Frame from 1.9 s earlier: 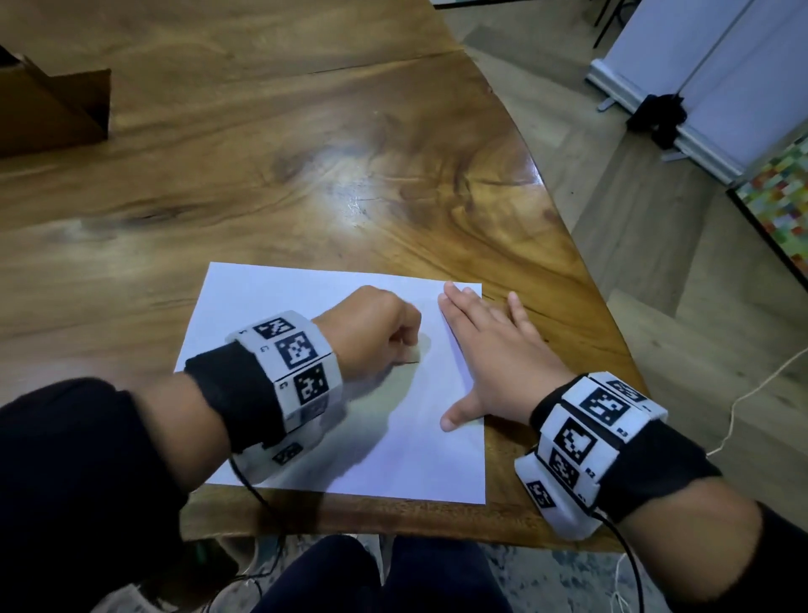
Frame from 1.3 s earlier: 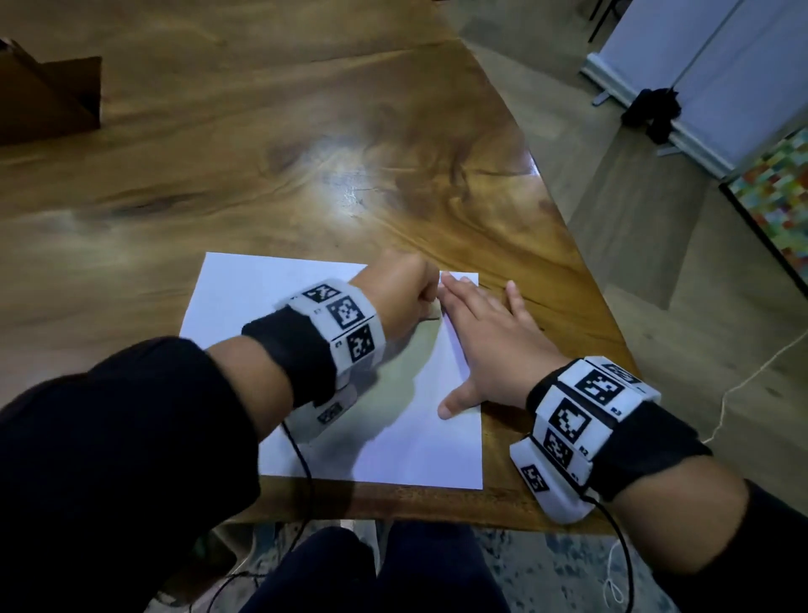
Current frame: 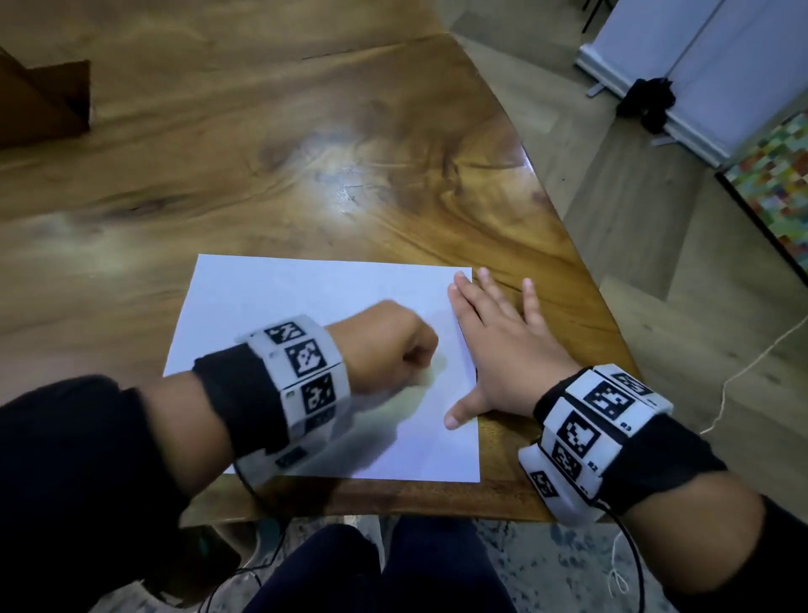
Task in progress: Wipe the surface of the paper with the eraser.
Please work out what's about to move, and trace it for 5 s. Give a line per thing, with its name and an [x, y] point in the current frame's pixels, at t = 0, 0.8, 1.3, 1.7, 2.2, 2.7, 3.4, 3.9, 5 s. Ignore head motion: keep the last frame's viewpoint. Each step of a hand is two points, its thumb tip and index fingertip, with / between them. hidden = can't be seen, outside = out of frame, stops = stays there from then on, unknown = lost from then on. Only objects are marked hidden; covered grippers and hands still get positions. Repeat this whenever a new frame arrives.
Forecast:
small white eraser: [423, 375] [403, 392] [383, 425] [410, 357] [416, 391] [397, 391] [417, 338] [394, 357] [430, 308]
left hand: [421, 366]/[419, 367] [404, 388]/[403, 385] [382, 419]/[386, 423] [421, 359]/[419, 339] [420, 385]/[424, 383] [398, 382]/[401, 380] [417, 333]/[417, 327] [400, 347]/[401, 343] [430, 307]/[429, 304]

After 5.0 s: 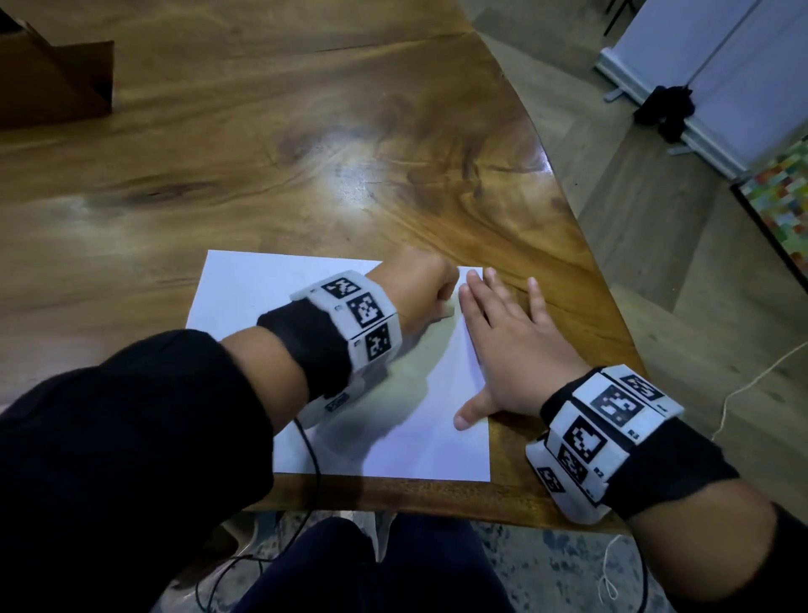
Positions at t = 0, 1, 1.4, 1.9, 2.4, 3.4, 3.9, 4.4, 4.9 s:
small white eraser: [446, 310] [429, 387] [412, 403] [399, 409] [430, 399] [447, 434] [435, 410] [400, 288] [414, 281]
left hand: [445, 308]/[445, 306] [420, 367]/[425, 372] [403, 391]/[406, 392] [393, 401]/[400, 410] [424, 388]/[423, 394] [442, 419]/[434, 425] [430, 395]/[435, 401] [407, 288]/[400, 276] [412, 272]/[414, 267]
right hand: [444, 426]/[464, 280] [447, 426]/[466, 282] [446, 427]/[467, 281] [447, 428]/[467, 283] [445, 426]/[466, 283] [466, 449]/[466, 285] [466, 444]/[466, 284] [429, 374]/[458, 273] [431, 363]/[452, 260]

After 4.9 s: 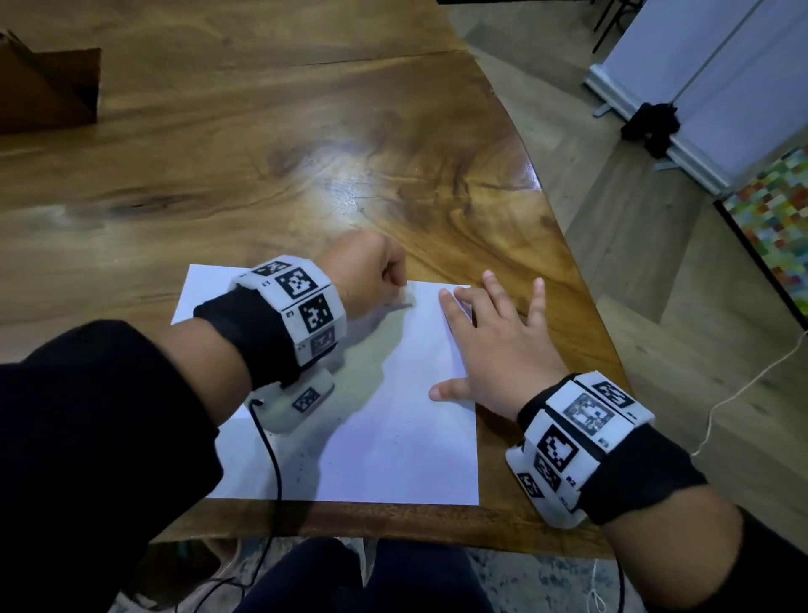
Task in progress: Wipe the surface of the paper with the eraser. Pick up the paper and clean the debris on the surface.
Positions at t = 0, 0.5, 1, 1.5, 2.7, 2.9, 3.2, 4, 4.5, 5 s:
small white eraser: [403, 298] [417, 331] [419, 310] [425, 321] [394, 419] [342, 260] [319, 221] [311, 225] stops
white sheet of paper: [322, 378] [322, 378] [322, 378] [322, 378] [322, 378] [322, 378] [322, 378] [321, 408] [313, 409] [287, 478]
left hand: [401, 290]/[403, 285] [423, 321]/[417, 317] [421, 306]/[420, 302] [424, 308]/[424, 309] [387, 409]/[393, 398] [341, 262]/[338, 257] [312, 223]/[316, 214] [245, 380]/[200, 315] [183, 415]/[179, 374] [156, 543]/[161, 510]
right hand: [418, 383]/[441, 278] [420, 385]/[431, 279] [422, 387]/[433, 281] [427, 421]/[436, 285] [440, 445]/[453, 293] [439, 443]/[452, 291] [437, 441]/[451, 289] [426, 336]/[440, 312] [439, 314]/[446, 306] [384, 333]/[377, 301]

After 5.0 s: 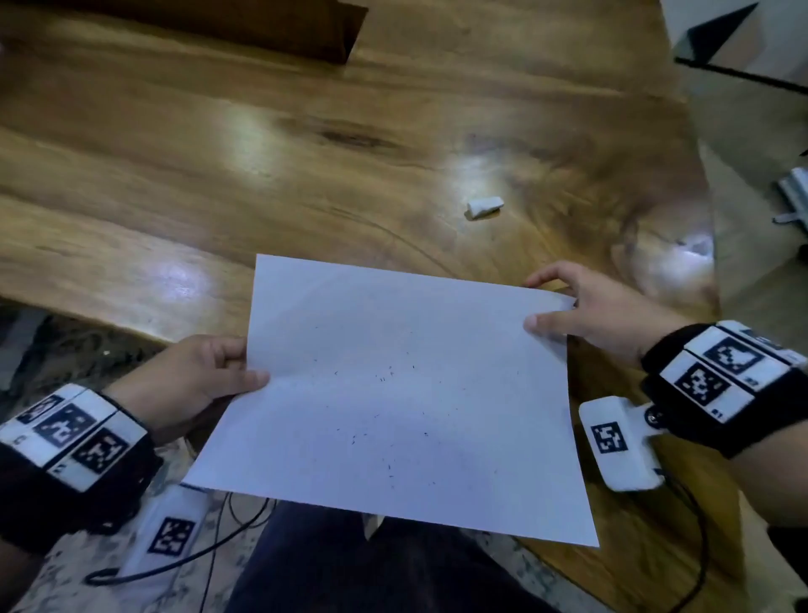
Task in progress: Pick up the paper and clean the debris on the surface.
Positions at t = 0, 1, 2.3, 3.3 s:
white sheet of paper: [404, 392] [28, 529] [118, 489] [108, 497]
left hand: [286, 391]/[290, 371] outside [83, 539]/[81, 521] [94, 534]/[104, 504]
right hand: [517, 320]/[522, 290] [151, 409]/[104, 403] [188, 457]/[197, 426] [116, 485]/[111, 454]

